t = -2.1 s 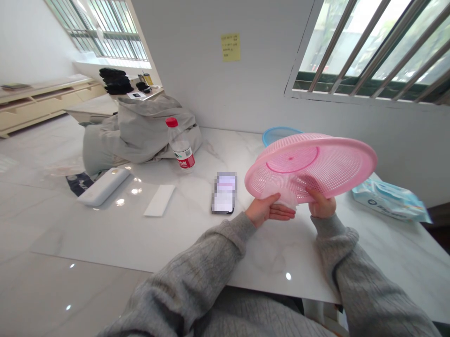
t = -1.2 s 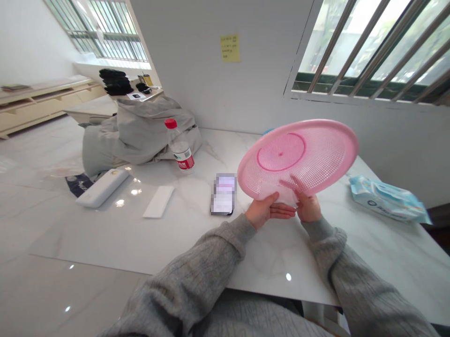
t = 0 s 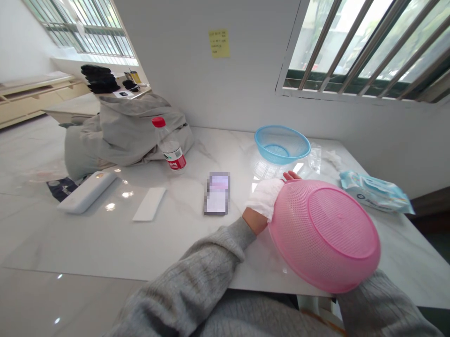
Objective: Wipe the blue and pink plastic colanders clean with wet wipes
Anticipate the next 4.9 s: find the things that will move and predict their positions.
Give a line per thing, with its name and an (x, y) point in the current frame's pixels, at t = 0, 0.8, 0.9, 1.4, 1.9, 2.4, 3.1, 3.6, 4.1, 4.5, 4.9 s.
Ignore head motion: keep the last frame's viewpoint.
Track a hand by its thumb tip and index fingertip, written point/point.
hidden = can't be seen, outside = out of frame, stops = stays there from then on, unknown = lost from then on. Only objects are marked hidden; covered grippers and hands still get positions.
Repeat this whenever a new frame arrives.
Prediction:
pink plastic colander: hidden (300, 167) (293, 166) (288, 166) (275, 164) (280, 161) (282, 160) (290, 163) (291, 161) (283, 159) (287, 163)
white wet wipe: (264, 197) (283, 200) (283, 202) (286, 205) (277, 200) stops
left hand: (281, 207)/(286, 195) (281, 196)/(292, 210) (280, 199)/(293, 212) (276, 202)/(292, 213) (271, 198)/(287, 209) (274, 200)/(289, 209) (274, 198)/(288, 208) (274, 198)/(288, 210) (273, 198)/(286, 208) stops

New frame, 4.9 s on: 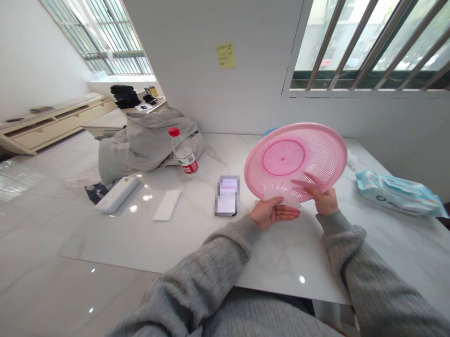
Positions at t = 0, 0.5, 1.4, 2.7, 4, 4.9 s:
right hand: (304, 185)/(305, 173) (307, 186)/(308, 173) (295, 189)/(292, 178) (295, 191)/(289, 184) stops

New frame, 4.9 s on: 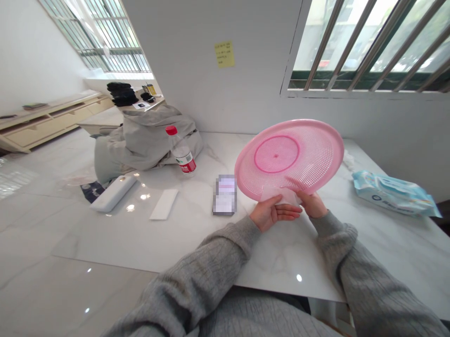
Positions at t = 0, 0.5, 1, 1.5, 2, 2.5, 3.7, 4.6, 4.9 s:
pink plastic colander: (289, 161) (256, 153) (273, 156) (291, 160) (299, 161) (308, 164) (325, 191) (305, 164) (314, 168)
white wet wipe: (287, 198) (275, 188) (283, 192) (281, 194) (281, 192) (279, 194) hidden (280, 194) (282, 193)
left hand: (280, 195)/(295, 207) (270, 185)/(283, 198) (278, 190)/(289, 203) (276, 189)/(287, 199) (274, 187)/(273, 202) (272, 187)/(273, 202) (277, 194)/(276, 198) (276, 188)/(275, 197) (276, 187)/(275, 199)
right hand: (293, 188)/(288, 183) (282, 202)/(272, 207) (287, 194)/(282, 197) (286, 191)/(283, 189) (287, 190)/(280, 189) (285, 193)/(292, 206) (291, 191)/(289, 202) (283, 195)/(284, 204) (283, 197)/(290, 207)

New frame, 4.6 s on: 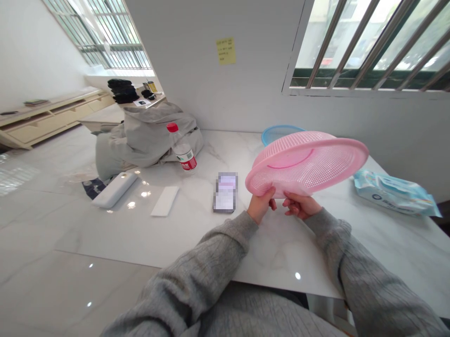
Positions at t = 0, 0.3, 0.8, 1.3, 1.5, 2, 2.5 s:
pink plastic colander: (306, 163) (315, 166) (301, 165) (307, 165) (303, 164) (306, 166) (312, 167)
left hand: (276, 187)/(275, 195) (276, 185)/(275, 197) (260, 176)/(263, 184) (260, 180)/(264, 184) (260, 178)/(261, 188) (261, 178)/(263, 173) (267, 180)/(269, 174)

